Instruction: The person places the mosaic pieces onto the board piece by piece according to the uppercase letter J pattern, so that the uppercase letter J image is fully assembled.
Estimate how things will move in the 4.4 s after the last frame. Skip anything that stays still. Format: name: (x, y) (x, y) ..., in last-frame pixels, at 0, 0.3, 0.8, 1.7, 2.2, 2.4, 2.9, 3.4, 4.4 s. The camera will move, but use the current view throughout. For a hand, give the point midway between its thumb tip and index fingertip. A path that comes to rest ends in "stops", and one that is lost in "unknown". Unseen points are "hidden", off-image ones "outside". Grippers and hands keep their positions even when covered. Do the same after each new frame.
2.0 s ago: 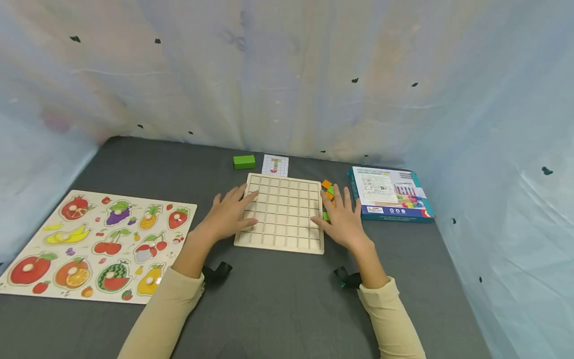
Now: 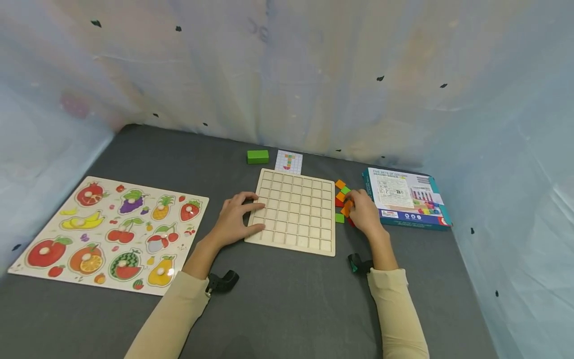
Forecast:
orange square mosaic tile: (350, 204) (349, 204) (349, 204) (327, 186) (289, 183) (288, 184) stops
right hand: (345, 203) (345, 202) (346, 205) (322, 185) (285, 181) (283, 182) stops

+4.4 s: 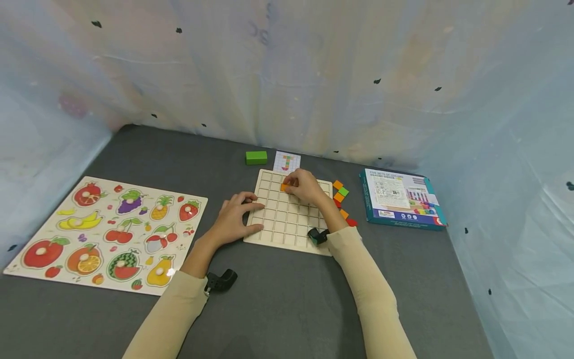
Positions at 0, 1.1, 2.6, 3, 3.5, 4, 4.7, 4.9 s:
orange square mosaic tile: (338, 184) (338, 184) (338, 184) (337, 184) (337, 185) (334, 183) (306, 189) (305, 190)
right hand: (280, 187) (335, 188) (336, 188) (334, 184) (334, 184) (329, 182) (302, 188) (301, 188)

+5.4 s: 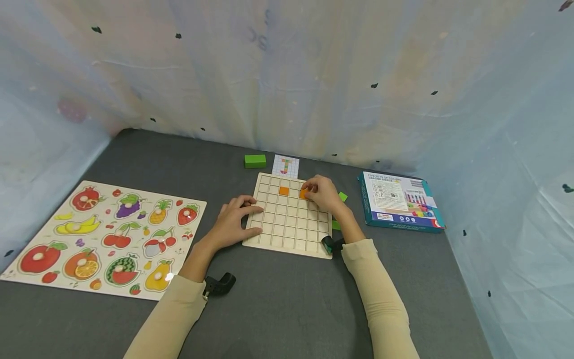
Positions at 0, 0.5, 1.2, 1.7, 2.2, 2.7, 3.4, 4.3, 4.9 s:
green square mosaic tile: (336, 225) (336, 225) (336, 225) (336, 225) (336, 225) (336, 225) (337, 226) (338, 224) (310, 200)
right hand: (300, 193) (300, 193) (299, 194) (302, 192) (329, 211) (331, 223) (332, 224) (332, 226) (306, 198)

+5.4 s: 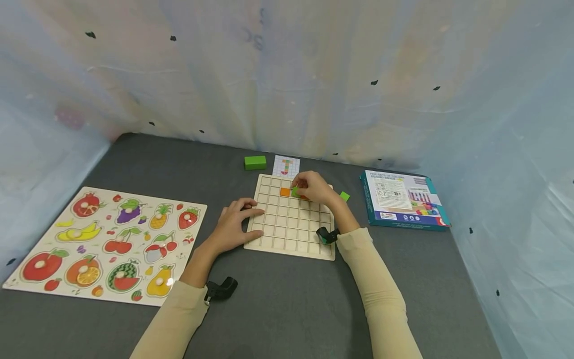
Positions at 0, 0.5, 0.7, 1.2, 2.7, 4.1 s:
right hand: (290, 190) (289, 191) (289, 191) (290, 192) (293, 190) (340, 217)

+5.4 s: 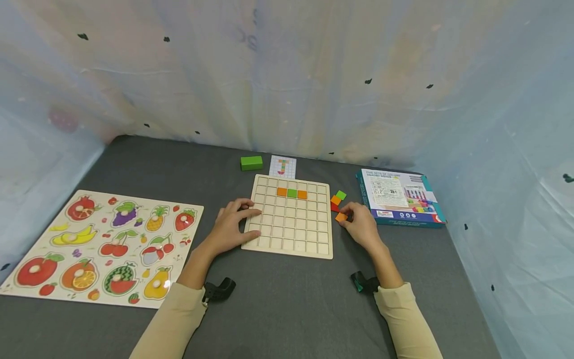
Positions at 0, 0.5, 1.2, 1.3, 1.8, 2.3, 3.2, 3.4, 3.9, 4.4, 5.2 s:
orange square mosaic tile: (341, 216) (340, 218) (297, 202) (294, 200) stops
right hand: (337, 218) (335, 216) (292, 200) (290, 199) (285, 199) (285, 201) (286, 202) (285, 202) (286, 203) (288, 204) (333, 197)

